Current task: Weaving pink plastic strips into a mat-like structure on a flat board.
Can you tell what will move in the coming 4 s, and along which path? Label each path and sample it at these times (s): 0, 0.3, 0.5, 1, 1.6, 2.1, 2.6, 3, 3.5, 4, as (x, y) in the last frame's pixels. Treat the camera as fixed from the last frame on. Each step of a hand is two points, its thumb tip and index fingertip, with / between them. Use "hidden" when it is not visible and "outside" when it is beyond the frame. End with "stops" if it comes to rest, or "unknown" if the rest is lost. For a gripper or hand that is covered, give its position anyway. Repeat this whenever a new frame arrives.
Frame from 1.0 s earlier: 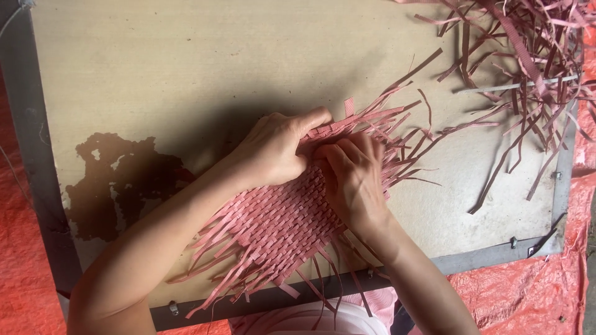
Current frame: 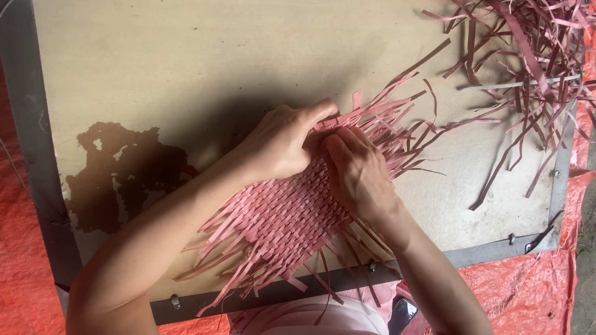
pink woven mat: (298, 194) (297, 190) (296, 187) (298, 185) (301, 184) (307, 182) (302, 182) (304, 184) (318, 193) (316, 188)
left hand: (308, 143)/(340, 115) (311, 146)/(339, 119) (302, 146)/(337, 116) (298, 140)/(332, 111) (310, 138)/(327, 104) (317, 132)/(321, 111) (315, 130)/(325, 113) (319, 134)/(342, 104) (316, 165)/(306, 158) (322, 162)/(311, 168)
right hand: (326, 151)/(325, 156) (322, 141)/(324, 149) (314, 141)/(318, 147) (326, 146)/(328, 147) (318, 157)/(322, 157) (312, 175)/(311, 172) (331, 151)/(328, 147) (334, 145)/(347, 102) (351, 155)/(347, 155) (346, 154)/(340, 152)

